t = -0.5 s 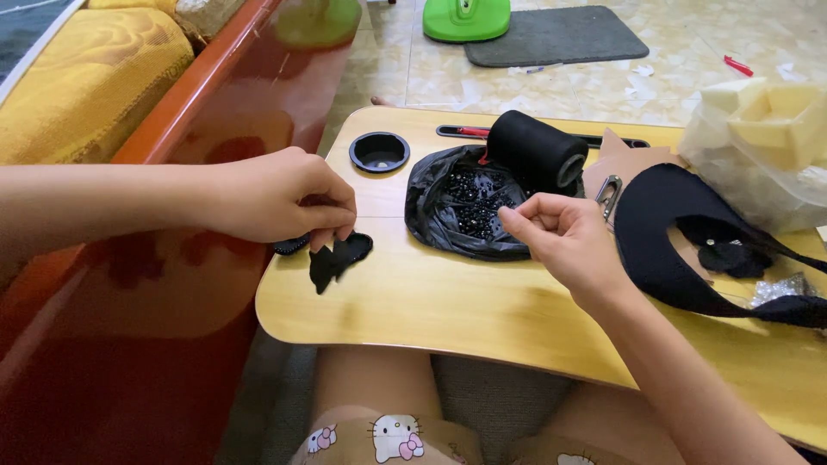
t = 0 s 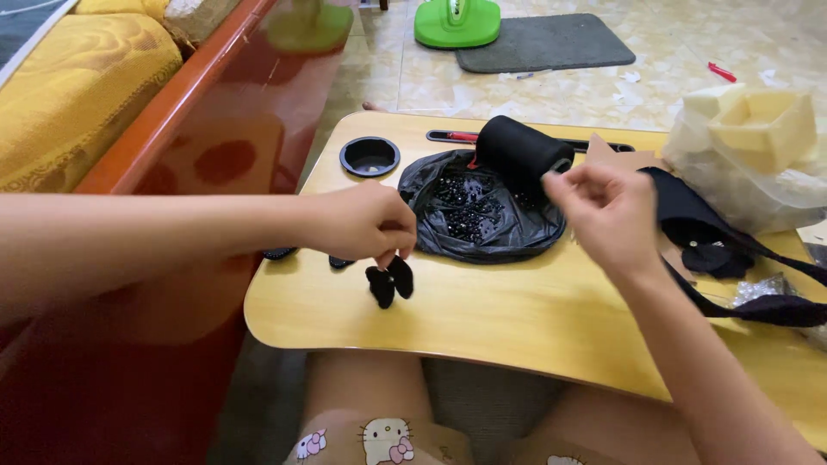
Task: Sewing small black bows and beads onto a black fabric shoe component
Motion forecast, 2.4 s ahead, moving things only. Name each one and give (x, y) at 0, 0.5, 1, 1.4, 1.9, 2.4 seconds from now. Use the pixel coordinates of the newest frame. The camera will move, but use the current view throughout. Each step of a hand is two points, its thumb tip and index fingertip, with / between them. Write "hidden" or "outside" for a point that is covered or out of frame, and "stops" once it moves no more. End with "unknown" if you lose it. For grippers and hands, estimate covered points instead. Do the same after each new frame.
small black fabric bow: (390, 280) (420, 279) (430, 278) (436, 271) (402, 251) (405, 254)
sewing needle with thread: (547, 177) (454, 225) (476, 211) (488, 204) (473, 229) (473, 222)
left hand: (404, 242)/(398, 262) (443, 235)/(445, 254) (445, 244)/(447, 261) (451, 255)/(448, 255) (427, 268)/(411, 257) (425, 277)/(412, 256)
right hand: (548, 180)/(554, 192) (453, 237)/(455, 195) (479, 213)/(477, 232) (490, 203)/(487, 217) (476, 227)/(474, 236) (480, 222)/(476, 228)

